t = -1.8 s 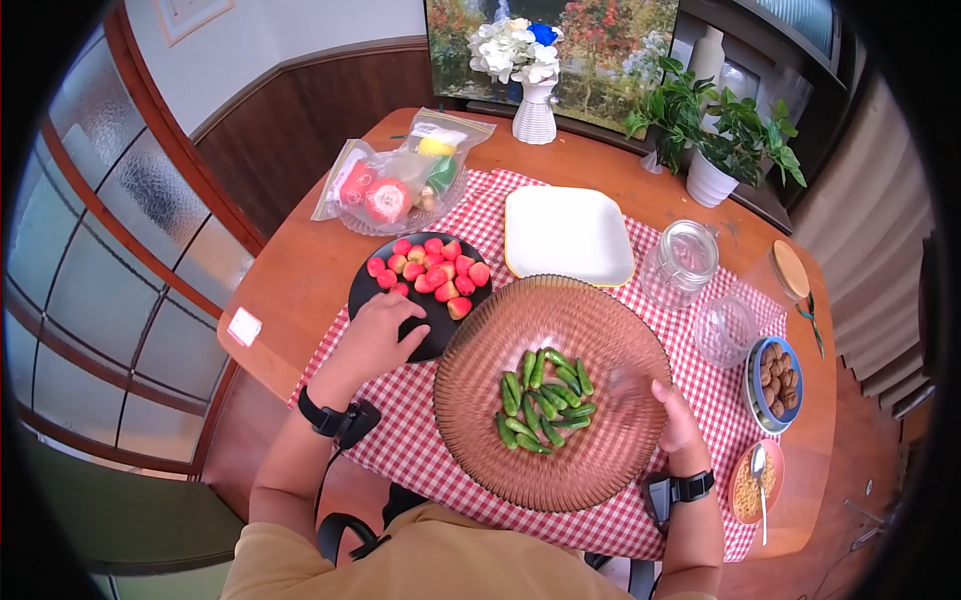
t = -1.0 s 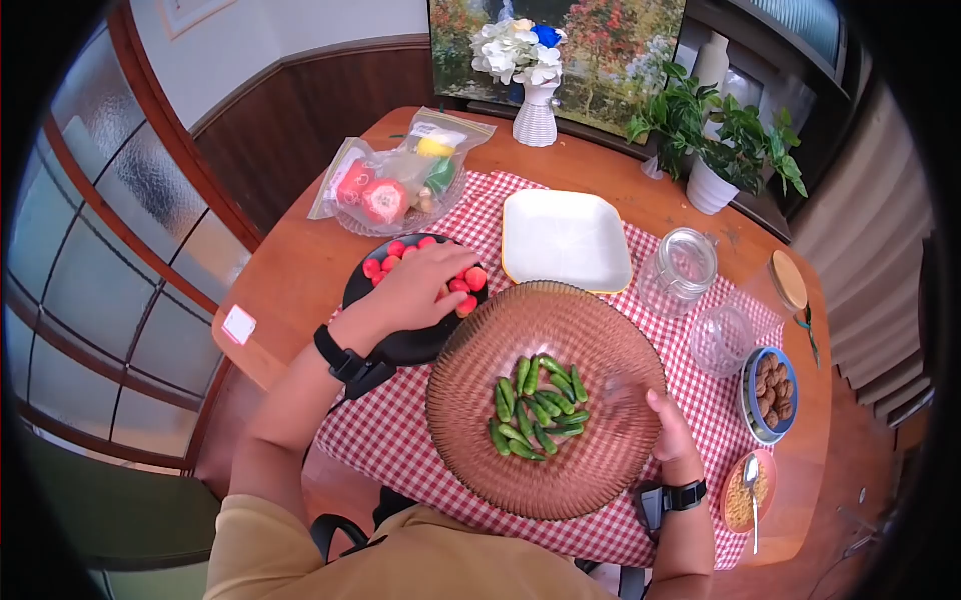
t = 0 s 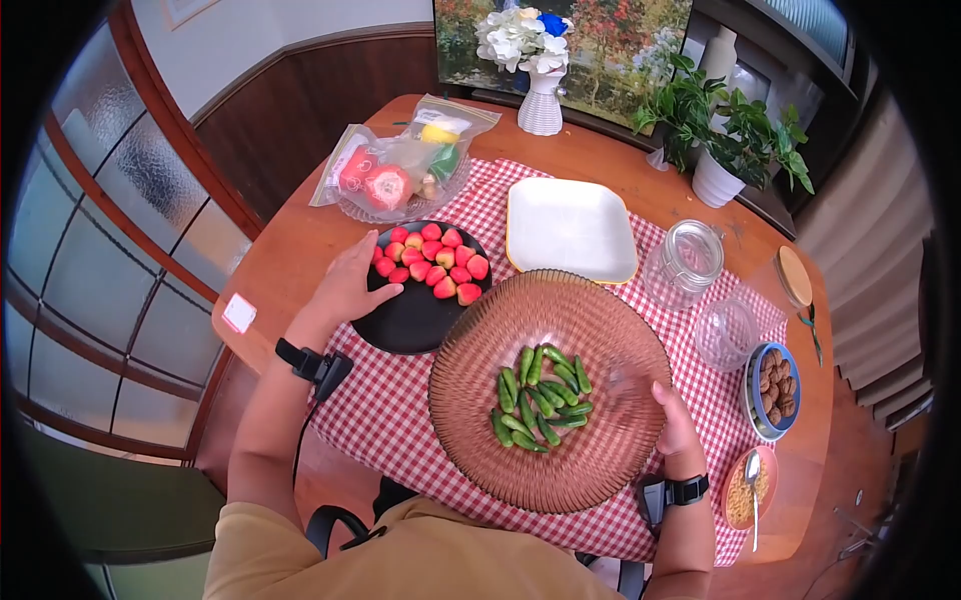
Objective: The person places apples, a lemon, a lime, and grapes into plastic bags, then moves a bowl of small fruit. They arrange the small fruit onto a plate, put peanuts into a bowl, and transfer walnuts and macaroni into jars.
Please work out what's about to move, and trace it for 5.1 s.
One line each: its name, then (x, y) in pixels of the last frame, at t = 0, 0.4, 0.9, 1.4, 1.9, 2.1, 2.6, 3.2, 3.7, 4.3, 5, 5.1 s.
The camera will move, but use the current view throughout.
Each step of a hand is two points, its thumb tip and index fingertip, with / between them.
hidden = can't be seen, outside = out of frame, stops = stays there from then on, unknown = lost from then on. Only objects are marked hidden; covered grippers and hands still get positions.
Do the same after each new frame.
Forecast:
large amber ribbed glass bowl: (550, 391) (550, 391) (548, 391) (563, 384) (629, 338) (632, 334) (605, 314) (600, 298) (602, 303) stops
black round plate: (419, 288) (419, 288) (419, 288) (419, 286) (428, 302) (434, 318) (434, 335) stops
bunch of small green cucumbers: (541, 397) (541, 397) (541, 397) (554, 393) (611, 346) (615, 347) (560, 346) (567, 330) (564, 331) (551, 335) stops
bunch of small red fruit: (431, 259) (431, 259) (431, 259) (428, 261) (420, 274) (415, 292) (411, 315) stops
left hand: (398, 293)/(374, 230) (397, 289)/(367, 225) (461, 341)/(454, 304) (350, 281)/(336, 293) (364, 328)/(371, 341) (388, 368)/(395, 382) (460, 428)/(468, 447) (553, 388)/(558, 346) (558, 383)/(551, 365) (506, 358)/(505, 348) (494, 351)/(494, 333) (492, 347)/(492, 327)
right hand: (656, 382)/(627, 373) (655, 381)/(626, 378) (648, 403)/(627, 391) (655, 425)/(640, 399) (706, 406)/(697, 373) (725, 384)/(715, 356) (721, 314)/(704, 300) (705, 283)/(701, 283) (706, 288)/(707, 288) stops

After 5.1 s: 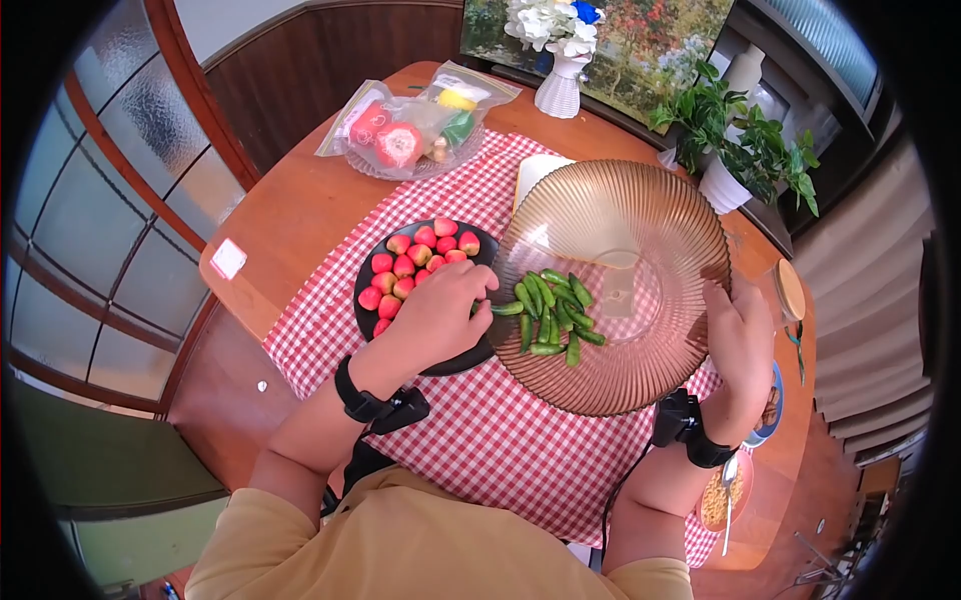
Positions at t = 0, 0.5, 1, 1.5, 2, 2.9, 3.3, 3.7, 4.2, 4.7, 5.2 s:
bunch of small green cucumbers: (550, 313) (551, 315) (550, 318) (563, 320) (558, 315) (556, 312) (563, 318) (545, 327) (522, 319) (495, 305) (465, 302)
left hand: (490, 314)/(493, 293) (510, 320)/(522, 295) (486, 297)/(480, 283) (526, 322)/(524, 294) (537, 351)/(536, 337) (509, 319)/(516, 293) (551, 341)/(564, 303) (523, 335)/(527, 317) (499, 320)/(502, 302) (496, 312)/(496, 286) (551, 352)/(557, 334)

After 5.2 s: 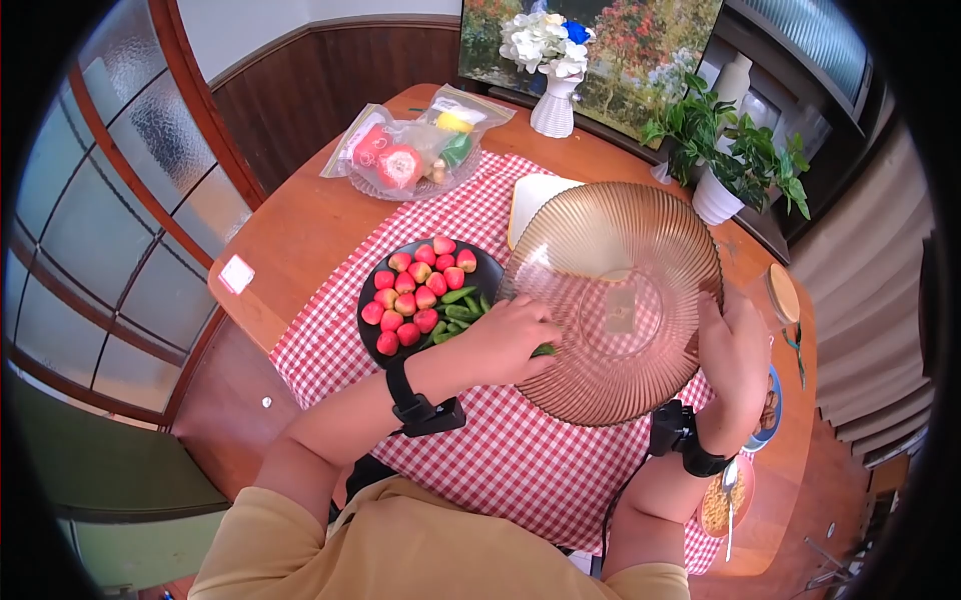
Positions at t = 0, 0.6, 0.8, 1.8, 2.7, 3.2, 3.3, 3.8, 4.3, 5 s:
large amber ribbed glass bowl: (610, 303) (607, 304) (605, 304) (625, 315) (625, 315) (624, 314) (623, 314) (623, 314) (623, 350) (630, 393)
bunch of small green cucumbers: (463, 315) (488, 322) (478, 343) (481, 311) (478, 311) (479, 311) (479, 311) (461, 317) stops
left hand: (545, 362)/(551, 344) (499, 321)/(498, 312) (492, 312)/(491, 303) (486, 385)/(474, 318) (473, 407)/(475, 334) (481, 391)/(475, 321) (479, 390)/(474, 320) (477, 388)/(472, 317) (477, 391)/(472, 322) (403, 315)/(396, 266)
right hand: (709, 297)/(713, 299) (710, 295)/(713, 296) (711, 295)/(712, 300) (723, 304)/(726, 303) (722, 304)/(726, 304) (723, 306)/(728, 300) (722, 306)/(727, 300) (722, 306)/(725, 304) (728, 349)/(722, 350) (698, 438)/(686, 433)

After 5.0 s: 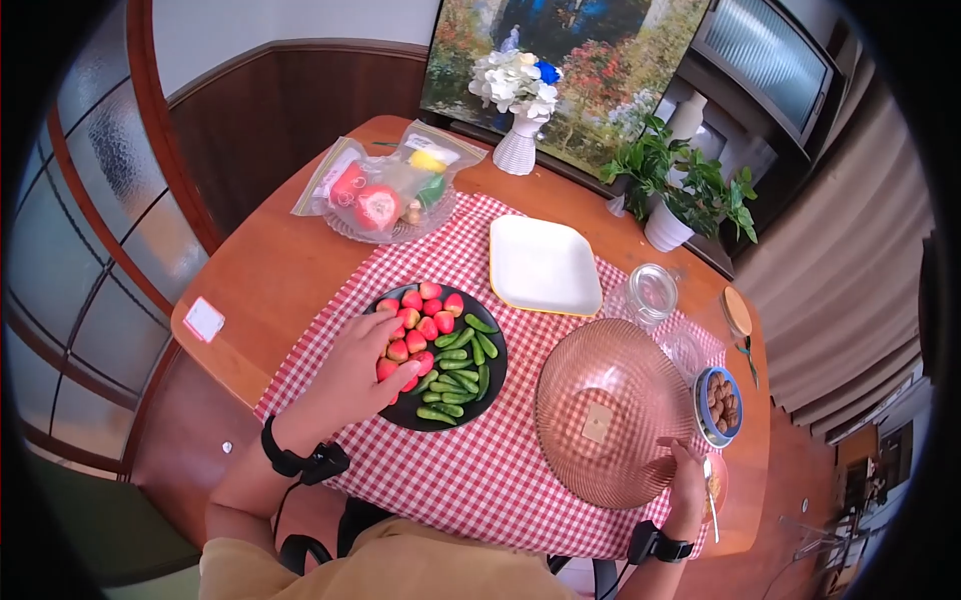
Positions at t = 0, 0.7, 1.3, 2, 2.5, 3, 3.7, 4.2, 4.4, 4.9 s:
large amber ribbed glass bowl: (614, 414) (620, 415) (632, 414) (672, 223) (558, 239) (543, 223) stops
white square dish with yellow rim: (544, 265) (549, 267) (550, 260) (481, 343) (493, 455) (565, 430) (573, 407) (550, 415) stops
left hand: (412, 366)/(400, 317) (492, 270)/(482, 282) (498, 260)/(489, 268) (392, 334)/(400, 349) (415, 449)/(418, 460) (513, 430)/(492, 449) (406, 299)/(407, 319) (344, 240)/(351, 248) (324, 234)/(328, 234) (299, 226)/(309, 214)
right hand: (675, 444)/(664, 441) (652, 462)/(633, 452) (654, 473)/(634, 453) (679, 289)/(655, 281) (574, 269)/(551, 284) (616, 378)/(606, 392) (624, 382)/(614, 379) (525, 301)/(537, 290) (419, 217)/(437, 216) (453, 143)/(451, 146)

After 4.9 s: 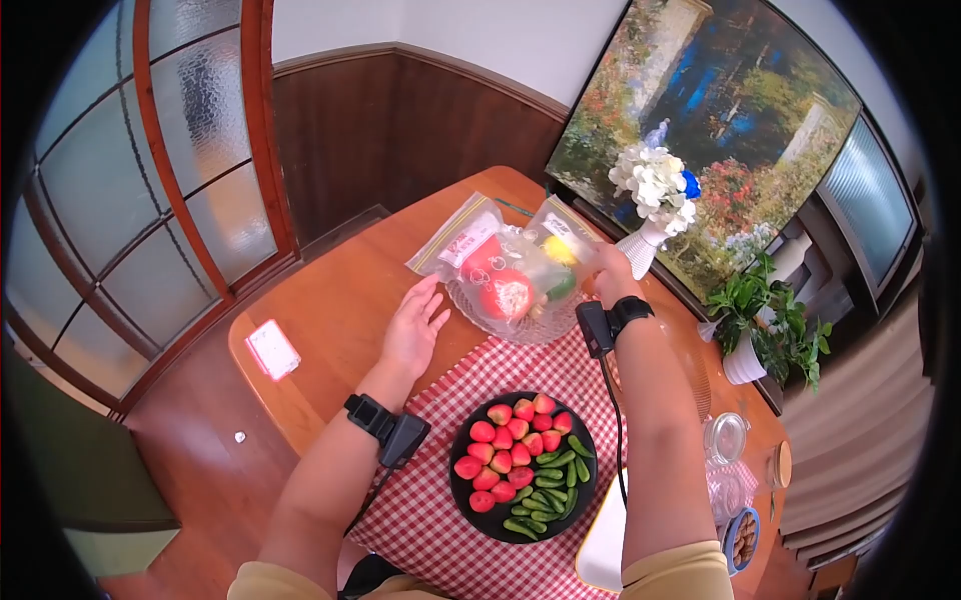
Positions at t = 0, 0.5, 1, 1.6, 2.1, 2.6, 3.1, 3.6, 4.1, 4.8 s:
zip bag of red apples: (488, 273) (485, 269) (488, 182) (369, 343) (353, 344) (331, 349) (318, 312) (333, 327) (331, 327) (341, 340)
zip bag with lemon, lime and grapes: (559, 258) (555, 252) (590, 253) (452, 326) (435, 314) (403, 321) (375, 316) (388, 332) (387, 332) (407, 344)
left hand: (422, 291)/(431, 276) (418, 246)/(420, 250) (437, 135)/(447, 130) (328, 272)/(348, 249) (325, 256)/(335, 252) (315, 245)/(353, 260) (305, 263)/(322, 265) (308, 276)/(322, 279) (291, 273)/(294, 287) (410, 406)/(404, 338)
right hand: (592, 239)/(588, 240) (585, 239)/(588, 241) (624, 197)/(614, 198) (481, 260)/(466, 267) (537, 305)/(521, 325) (556, 367)/(552, 378) (570, 402)/(565, 405) (565, 414)/(565, 418) (567, 414)/(563, 423) (583, 413)/(576, 422)

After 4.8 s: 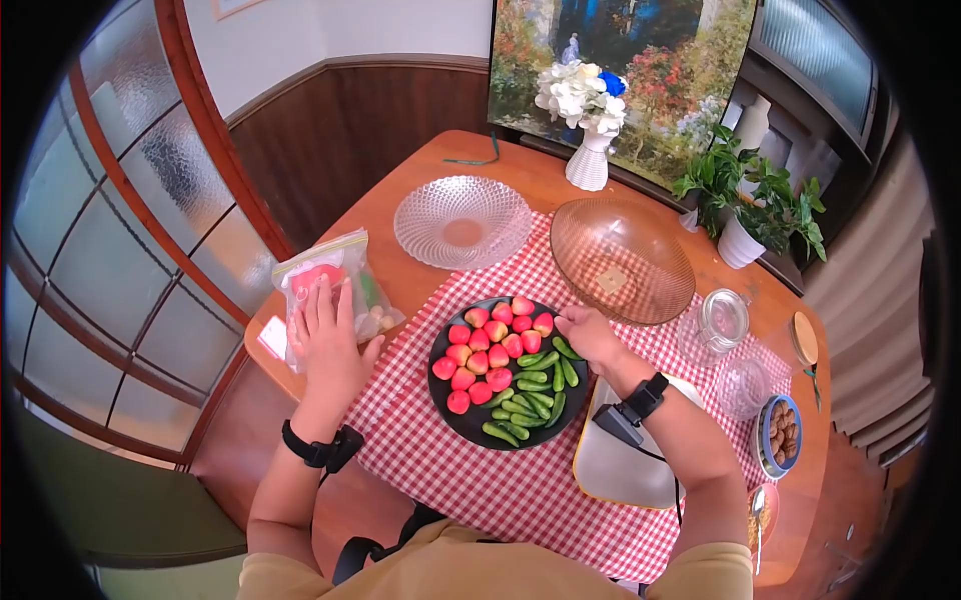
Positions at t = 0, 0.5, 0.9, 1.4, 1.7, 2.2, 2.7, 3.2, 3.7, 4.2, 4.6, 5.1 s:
black round plate: (508, 372) (531, 375) (559, 380) (555, 384) (529, 376) (474, 358) (455, 364) (454, 361) (457, 363) stops
clear textured glass plate: (463, 222) (463, 222) (458, 224) (460, 275) (454, 267) stops
bunch of small green cucumbers: (535, 394) (554, 401) (577, 409) (576, 415) (547, 406) (481, 390) (462, 392) stops
bunch of small red fruit: (490, 349) (517, 343) (549, 345) (545, 349) (521, 338) (467, 322) (448, 328) (438, 323) (433, 320) (423, 324) stops
left hand: (374, 340)/(345, 281) (433, 304)/(437, 308) (444, 255)/(459, 265) (438, 322)/(453, 328) (436, 340)/(456, 347) (419, 394)/(447, 370) (395, 405)/(422, 379) (395, 403)/(422, 375) unknown
right hand: (553, 319)/(548, 330) (594, 322)/(588, 333) (626, 337)/(618, 344) (628, 342)/(619, 349) (605, 336)/(596, 341) (555, 327)/(549, 335) (490, 348)/(500, 286) (483, 313)/(483, 266) (463, 331)/(454, 280) (460, 301)/(460, 259) (446, 351)/(429, 301) (462, 299)/(452, 263)

